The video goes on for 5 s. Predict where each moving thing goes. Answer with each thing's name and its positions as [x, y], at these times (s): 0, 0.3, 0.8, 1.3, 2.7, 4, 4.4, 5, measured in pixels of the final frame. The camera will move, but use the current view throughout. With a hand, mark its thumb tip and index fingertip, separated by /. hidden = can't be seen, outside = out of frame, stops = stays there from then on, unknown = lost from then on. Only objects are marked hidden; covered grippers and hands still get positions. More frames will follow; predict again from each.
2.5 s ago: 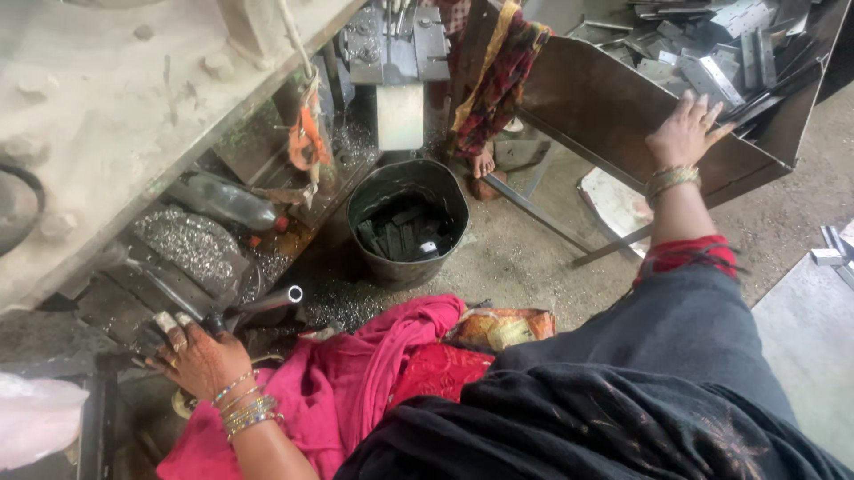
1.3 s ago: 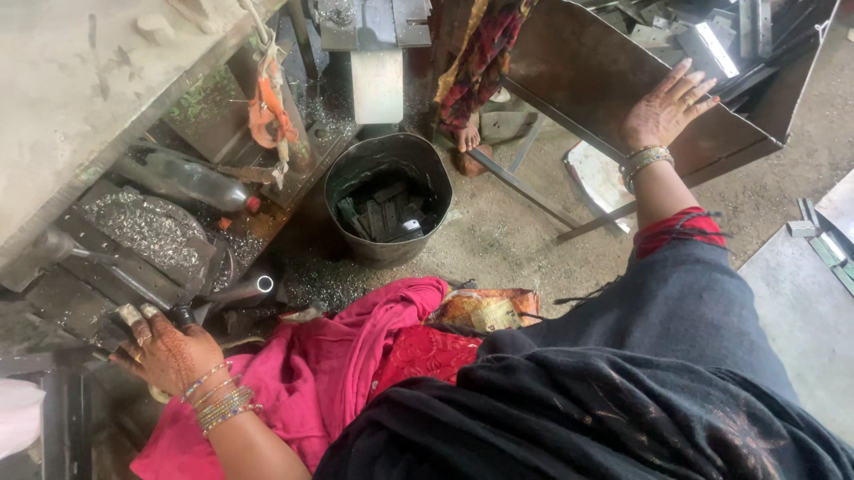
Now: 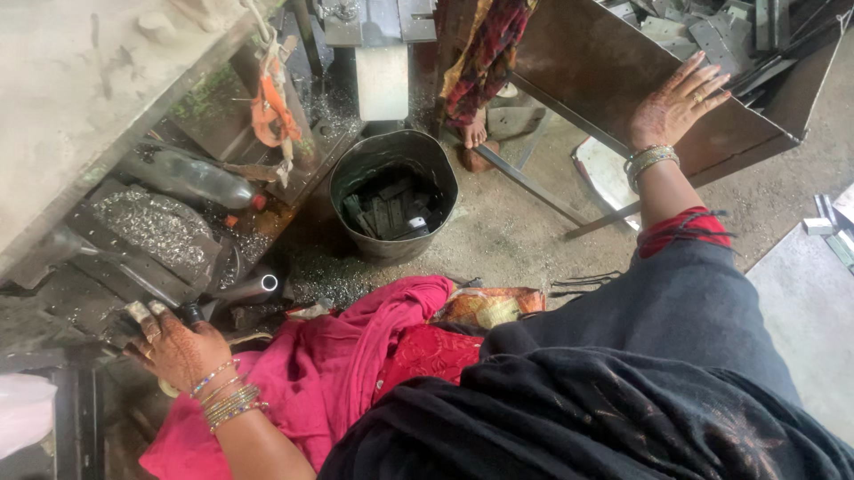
metal pipe lever handle: [244, 289] [244, 289] [244, 289] [226, 279] [260, 280] [223, 287] [217, 289] [225, 282]
steel hinge: [123, 327] [120, 326] [124, 315] [125, 300] [114, 287] [124, 287] [121, 285] [117, 275]
left hand: [197, 323]/[155, 307] [196, 319]/[156, 305] [197, 309]/[158, 293] [194, 292]/[155, 282] [172, 281]/[157, 281] [179, 277]/[165, 277] [176, 279]/[163, 276] [171, 272]/[158, 269]
right hand: [669, 85]/[716, 36] [669, 81]/[718, 37] [432, 220]/[434, 178] [244, 272]/[247, 265] [284, 290]/[276, 267] [215, 269]/[215, 266] [216, 274]/[220, 269] [226, 283]/[232, 268]

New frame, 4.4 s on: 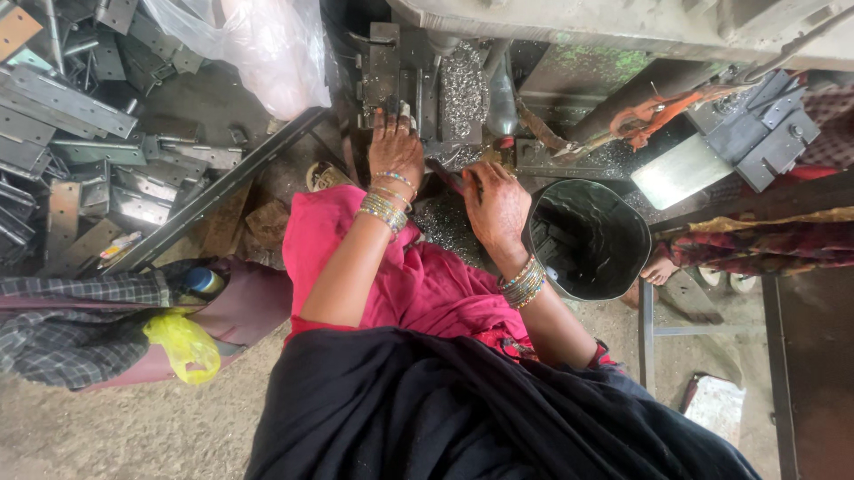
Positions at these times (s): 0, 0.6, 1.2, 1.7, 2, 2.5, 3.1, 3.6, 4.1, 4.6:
metal pipe lever handle: [451, 180] [450, 179] [452, 182] [451, 186] [451, 190] [455, 209] [455, 228] stops
steel hinge: [390, 107] [394, 99] [393, 100] [393, 107] [395, 111] [399, 100] [400, 97] [390, 91] [388, 77] [385, 65]
left hand: [416, 140]/[410, 129] [418, 132]/[411, 122] [418, 133]/[410, 120] [419, 137]/[409, 126] [420, 146]/[408, 136] [424, 137]/[409, 125] [424, 139]/[408, 124] [416, 117]/[411, 108] [407, 87]/[400, 89] [410, 90]/[406, 78]
right hand: [467, 172]/[470, 172] [455, 182]/[466, 177] [447, 204]/[463, 180] [448, 214]/[466, 184] [451, 218]/[466, 188] [456, 234]/[470, 212] [454, 243]/[470, 232] [451, 240]/[467, 225] stops

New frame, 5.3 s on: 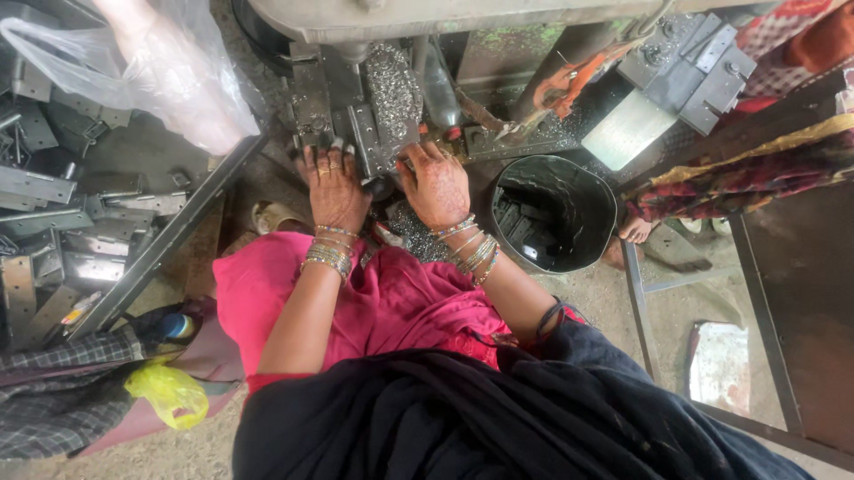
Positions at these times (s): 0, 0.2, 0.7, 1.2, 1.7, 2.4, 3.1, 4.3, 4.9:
metal pipe lever handle: hidden hidden hidden hidden [420, 196] [420, 196] [420, 196] [393, 181] [410, 224]
steel hinge: [320, 141] [326, 140] [389, 165] [388, 173] [409, 157] [417, 151] [404, 133] [332, 123] [319, 134]
left hand: [364, 184]/[348, 156] [356, 161]/[352, 148] [385, 187]/[387, 168] [386, 190]/[381, 166] [389, 180]/[388, 149] [387, 160]/[385, 135] [371, 166]/[375, 142] [359, 142]/[355, 138] [347, 159]/[346, 149]
right hand: [399, 165]/[406, 157] [402, 170]/[406, 149] [411, 177]/[398, 155] [403, 181]/[403, 170] [442, 153]/[446, 150] [447, 147]/[451, 144] [445, 143]/[457, 132] [400, 204]/[404, 182] [417, 237]/[423, 230]

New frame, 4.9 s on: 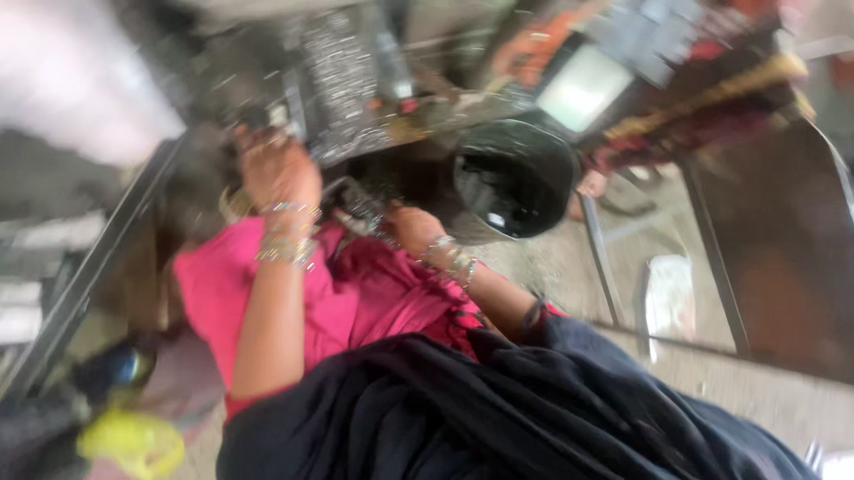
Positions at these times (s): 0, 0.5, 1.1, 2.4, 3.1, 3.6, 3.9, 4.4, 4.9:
metal pipe lever handle: [375, 208] [338, 161] [343, 162] [355, 169] [374, 200] stops
steel hinge: [258, 120] [251, 124] [254, 105] [265, 100] [264, 100] [257, 104] [257, 79] [246, 60] [234, 40]
left hand: [295, 146]/[292, 135] [296, 154]/[286, 136] [294, 128]/[285, 119] [307, 131]/[289, 118] [306, 127]/[288, 117] [302, 129]/[288, 116] [299, 97]/[285, 88] [279, 71]/[264, 61] [275, 65]/[263, 57]
right hand: [384, 221]/[389, 212] [342, 163]/[354, 157] [351, 178]/[368, 165] [372, 199]/[380, 168] [383, 218]/[393, 199] [385, 219]/[397, 199] [382, 219]/[392, 192] [385, 221]/[395, 197] [385, 220]/[398, 199]

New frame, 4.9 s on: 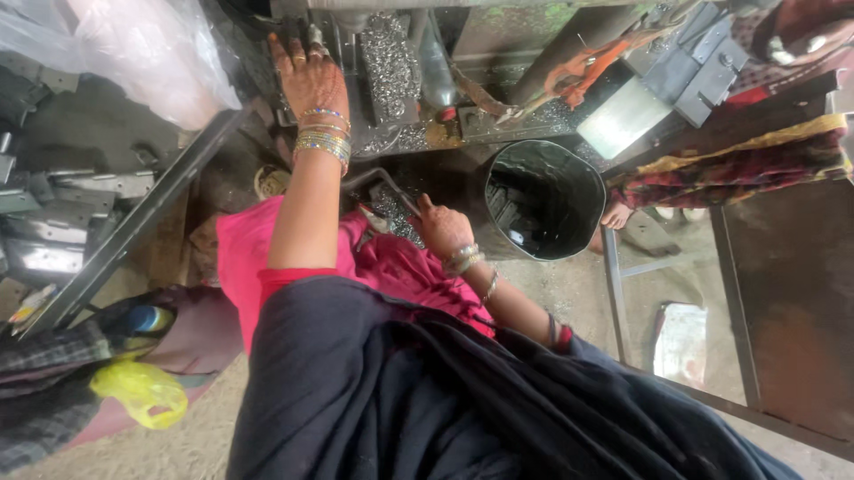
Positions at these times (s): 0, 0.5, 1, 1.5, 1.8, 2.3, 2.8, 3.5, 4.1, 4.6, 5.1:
metal pipe lever handle: [406, 200] [394, 172] [405, 202] [383, 157] stops
steel hinge: [299, 32] [300, 38] [302, 44] [267, 127] [242, 121] [226, 121] [220, 123] stops
left hand: [332, 60]/[322, 51] [335, 82]/[327, 75] [337, 79]/[327, 74] [268, 119]/[275, 120] [226, 118]/[237, 113] [205, 115]/[217, 116] [198, 123]/[206, 117] stops
right hand: [409, 220]/[425, 202] [406, 192]/[419, 180] [415, 227]/[420, 208] [395, 153]/[401, 152] [399, 155]/[399, 149] stops

